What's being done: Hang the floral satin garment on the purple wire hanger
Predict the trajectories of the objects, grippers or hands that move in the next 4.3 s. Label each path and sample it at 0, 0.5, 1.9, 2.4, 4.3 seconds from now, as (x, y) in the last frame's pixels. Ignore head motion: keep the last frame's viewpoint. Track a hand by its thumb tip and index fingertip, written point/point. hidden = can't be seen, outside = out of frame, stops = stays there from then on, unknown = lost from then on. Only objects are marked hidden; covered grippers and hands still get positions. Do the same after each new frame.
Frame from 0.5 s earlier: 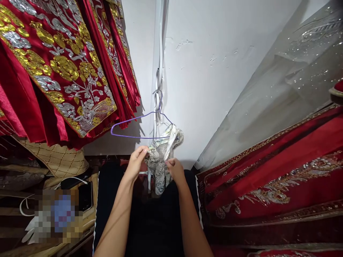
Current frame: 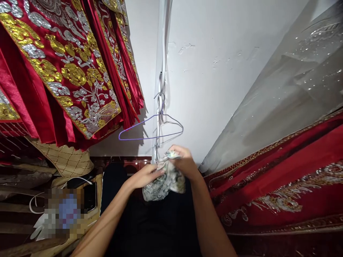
floral satin garment: (163, 181) (151, 168) (163, 158) (172, 152) (149, 152)
purple wire hanger: (154, 127) (154, 127) (162, 117) (184, 100) (157, 116)
left hand: (163, 170)/(164, 169) (129, 158)/(124, 163) (138, 125)/(137, 120) (154, 118)/(158, 117) (145, 153)/(145, 157)
right hand: (168, 158)/(169, 154) (171, 144)/(171, 146) (196, 133)/(188, 135) (225, 141)/(216, 144) unknown

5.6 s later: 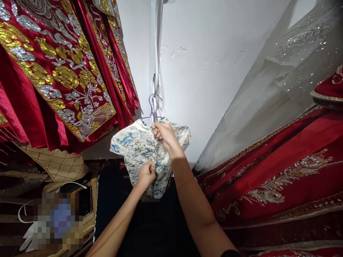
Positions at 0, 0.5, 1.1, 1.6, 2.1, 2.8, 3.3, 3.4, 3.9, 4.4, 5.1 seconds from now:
floral satin garment: (152, 153) (151, 156) (149, 156) (151, 158) (158, 177) (144, 168) (143, 164) (149, 163) (161, 154) (158, 155) (118, 199)
purple wire hanger: (152, 118) (152, 118) (152, 118) (152, 118) (152, 118) (152, 118) (162, 129) (159, 126) (153, 116) (152, 116) (145, 147)
left hand: (155, 169)/(154, 171) (153, 128)/(155, 128) (145, 124)/(147, 126) (127, 154)/(128, 153) (165, 159)/(168, 156) (123, 161)/(113, 168) (131, 133)/(135, 126) (130, 132)/(135, 126) (126, 126)/(129, 124) (131, 126)/(130, 127) (165, 139)/(170, 143)
right hand: (154, 126)/(154, 130) (155, 129)/(155, 136) (156, 140)/(156, 146) (150, 168)/(153, 177) (168, 152)/(155, 158) (163, 140)/(157, 139) (168, 150)/(161, 147) (176, 146)/(173, 132) (196, 134)/(193, 136) (207, 124)/(187, 125) (154, 155)/(156, 135)

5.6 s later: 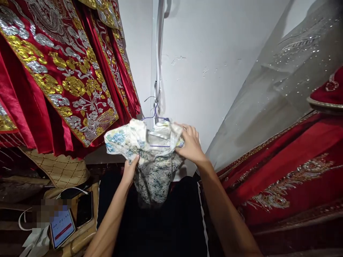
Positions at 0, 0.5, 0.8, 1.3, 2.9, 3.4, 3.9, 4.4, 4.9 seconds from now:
floral satin garment: (152, 158) (147, 161) (150, 158) (156, 158) (174, 161) (166, 185) (154, 177) (152, 171) (164, 164)
purple wire hanger: (156, 126) (156, 127) (156, 127) (156, 127) (156, 127) (156, 127) (156, 127) (164, 135) (161, 127)
right hand: (177, 144)/(177, 128) (151, 169)/(153, 178) (153, 173)/(152, 179) (161, 141)/(159, 146) (172, 160)/(167, 158) (174, 160)/(168, 168) (169, 138)/(167, 139) (166, 149)/(171, 155) (192, 144)/(195, 141)

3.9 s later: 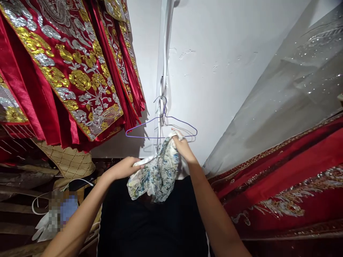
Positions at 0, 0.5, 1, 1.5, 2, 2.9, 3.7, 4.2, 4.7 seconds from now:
floral satin garment: (157, 173) (155, 168) (168, 162) (170, 161) (176, 155) (158, 160) (156, 158) (156, 156) (159, 153)
purple wire hanger: (162, 128) (168, 131) (165, 124) (162, 120) (182, 105) (154, 120) (160, 123) stops
left hand: (144, 166)/(139, 172) (134, 140)/(134, 141) (136, 126)/(141, 125) (151, 134)/(154, 132) (157, 130)/(160, 127) (129, 127)/(129, 122) (147, 155)/(149, 156) (158, 170)/(158, 169) (164, 172)/(164, 174)
right hand: (174, 135)/(171, 136) (171, 147)/(175, 153) (198, 142)/(201, 139) (179, 131)/(171, 134) (205, 129)/(189, 128) (198, 119)/(193, 122) (174, 159)/(170, 165) (158, 167)/(159, 178) (166, 125)/(165, 130)

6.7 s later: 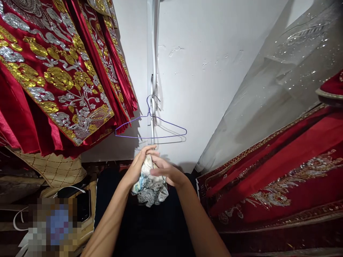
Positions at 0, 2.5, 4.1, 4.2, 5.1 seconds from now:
floral satin garment: (150, 184) (154, 160) (152, 158) stops
purple wire hanger: (151, 126) (148, 119) (150, 128) (153, 124) (153, 124)
left hand: (145, 152)/(155, 149) (125, 128)/(123, 134) (155, 156)/(150, 154) unknown
right hand: (150, 168)/(148, 165) (200, 131)/(186, 131) (174, 149)/(178, 131) (172, 152)/(173, 144) (154, 169)/(156, 180)

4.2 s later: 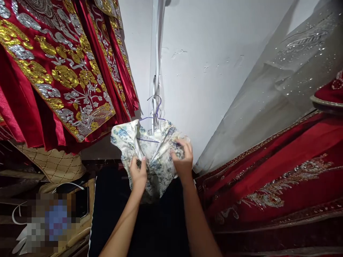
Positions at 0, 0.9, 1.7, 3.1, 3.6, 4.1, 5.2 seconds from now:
floral satin garment: (152, 156) (151, 156) (150, 154) (158, 155) (162, 168) (151, 184) (147, 173)
right hand: (171, 152)/(173, 144) (153, 168)/(155, 179) (161, 132)/(159, 135) (165, 158)/(164, 165) (173, 160)/(174, 168) (151, 170)/(151, 167) (161, 141)/(160, 139)

